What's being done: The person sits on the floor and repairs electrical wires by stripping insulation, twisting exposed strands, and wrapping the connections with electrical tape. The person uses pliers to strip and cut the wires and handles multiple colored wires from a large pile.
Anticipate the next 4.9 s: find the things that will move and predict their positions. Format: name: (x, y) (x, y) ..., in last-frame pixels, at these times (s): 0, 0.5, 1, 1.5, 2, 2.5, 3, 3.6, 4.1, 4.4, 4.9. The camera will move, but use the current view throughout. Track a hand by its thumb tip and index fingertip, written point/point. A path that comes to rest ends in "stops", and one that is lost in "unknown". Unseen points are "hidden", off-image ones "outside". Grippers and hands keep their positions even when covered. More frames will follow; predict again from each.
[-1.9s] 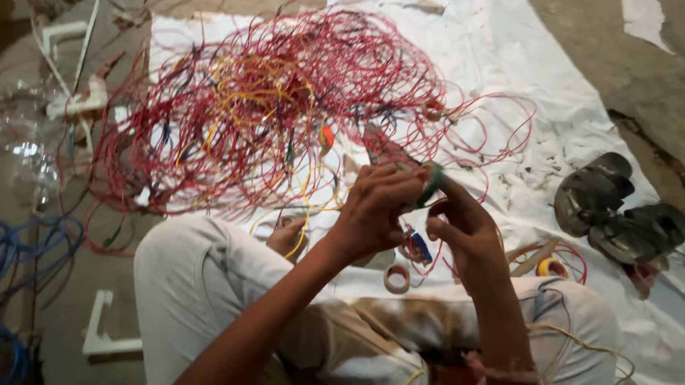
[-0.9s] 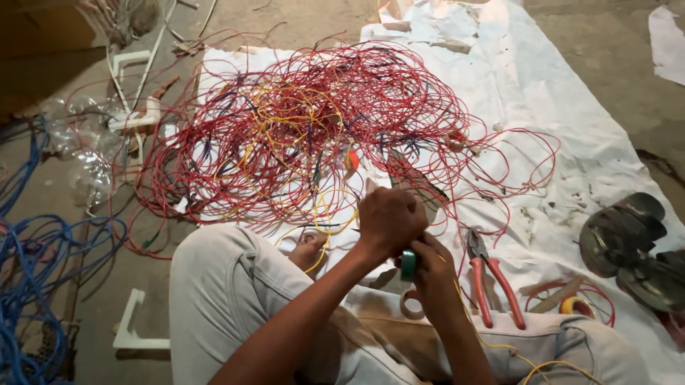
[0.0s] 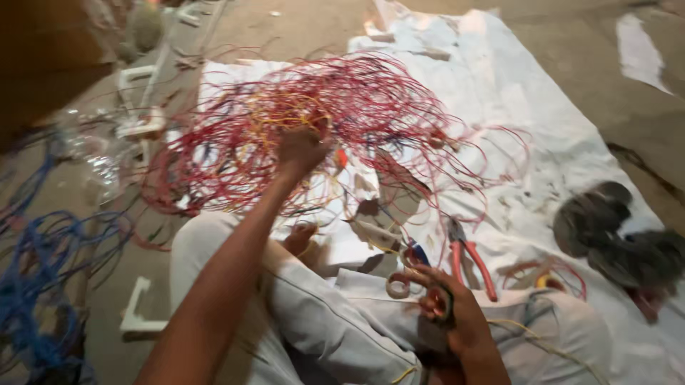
green electrical tape roll: (440, 303) (456, 297) (471, 298) (485, 276) (456, 259) (447, 254) (439, 249) (440, 248) (441, 247) (430, 256) (430, 257)
long yellow wire: (369, 230) (367, 219) (394, 244) (448, 250) (436, 237) (439, 241) (423, 231) (444, 232) (436, 228) (435, 226) (432, 237)
left hand: (331, 137)/(317, 153) (284, 136)/(279, 148) (367, 186)/(371, 176) (424, 243)/(429, 237) (428, 237)/(424, 233) (428, 236)/(422, 242) (407, 228)/(407, 225) (426, 219)/(413, 224) (424, 228)/(430, 223) (429, 241)/(432, 219) (422, 247)/(421, 228)
right hand: (437, 274)/(420, 271) (440, 281)/(466, 267) (454, 279)/(465, 287) (467, 260)/(474, 259) (440, 250)/(447, 245) (446, 246)/(450, 244) (428, 238)/(435, 235) (455, 275)/(460, 270) (443, 261)/(440, 258) (428, 265)/(427, 254) (428, 267)/(432, 254)

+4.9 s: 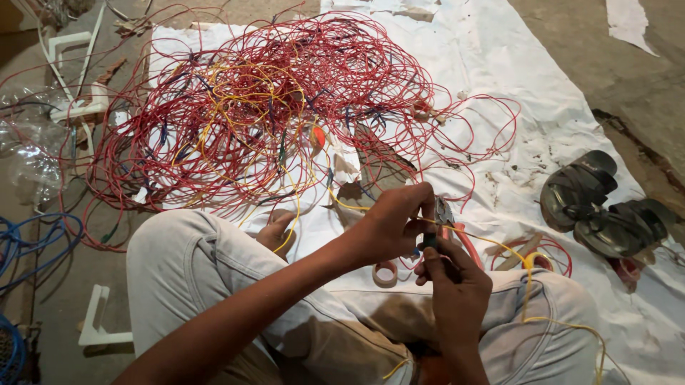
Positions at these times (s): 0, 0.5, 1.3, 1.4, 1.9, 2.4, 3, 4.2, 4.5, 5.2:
green electrical tape roll: (429, 243) (416, 245) (426, 241) (430, 239) (430, 239) (436, 242) (425, 233) (456, 222) (452, 252) (464, 244)
long yellow wire: (433, 222) (432, 223) (432, 220) (434, 227) (439, 227) (421, 193) (425, 213) (435, 217) (444, 225) (439, 218)
left hand: (422, 233)/(421, 214) (421, 248)/(428, 211) (419, 222)/(420, 202) (420, 228)/(421, 215) (422, 228)/(422, 222) (406, 200)/(401, 195) (417, 219)/(418, 212) (423, 238)/(439, 223) (439, 237)/(438, 225) (425, 233)/(428, 222)
right hand: (429, 253)/(431, 239) (418, 256)/(417, 243) (429, 252)/(428, 245) (433, 250)/(428, 241) (428, 252)/(431, 241) (443, 253)/(434, 248) (433, 253)/(428, 248) (441, 258)/(458, 229) (436, 252)/(454, 239) (447, 274)/(466, 234)

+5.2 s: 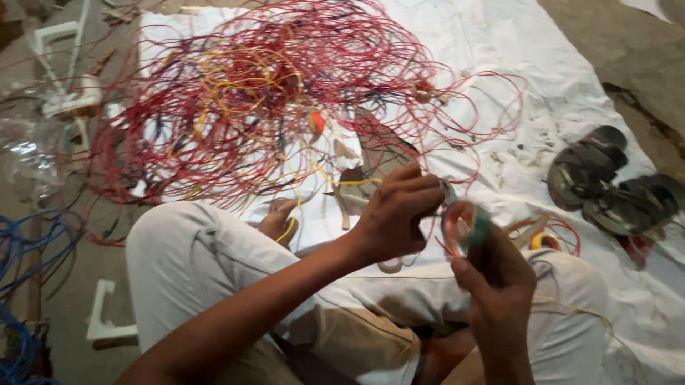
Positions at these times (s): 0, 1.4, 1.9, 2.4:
green electrical tape roll: (466, 229) (462, 234) (451, 231) (437, 229)
left hand: (425, 219)/(428, 208) (443, 221)/(438, 209) (441, 217)/(423, 211) (433, 213)/(420, 204)
right hand: (449, 260)/(467, 219) (450, 239)/(480, 226) (443, 234)/(452, 238) (441, 238)/(438, 221)

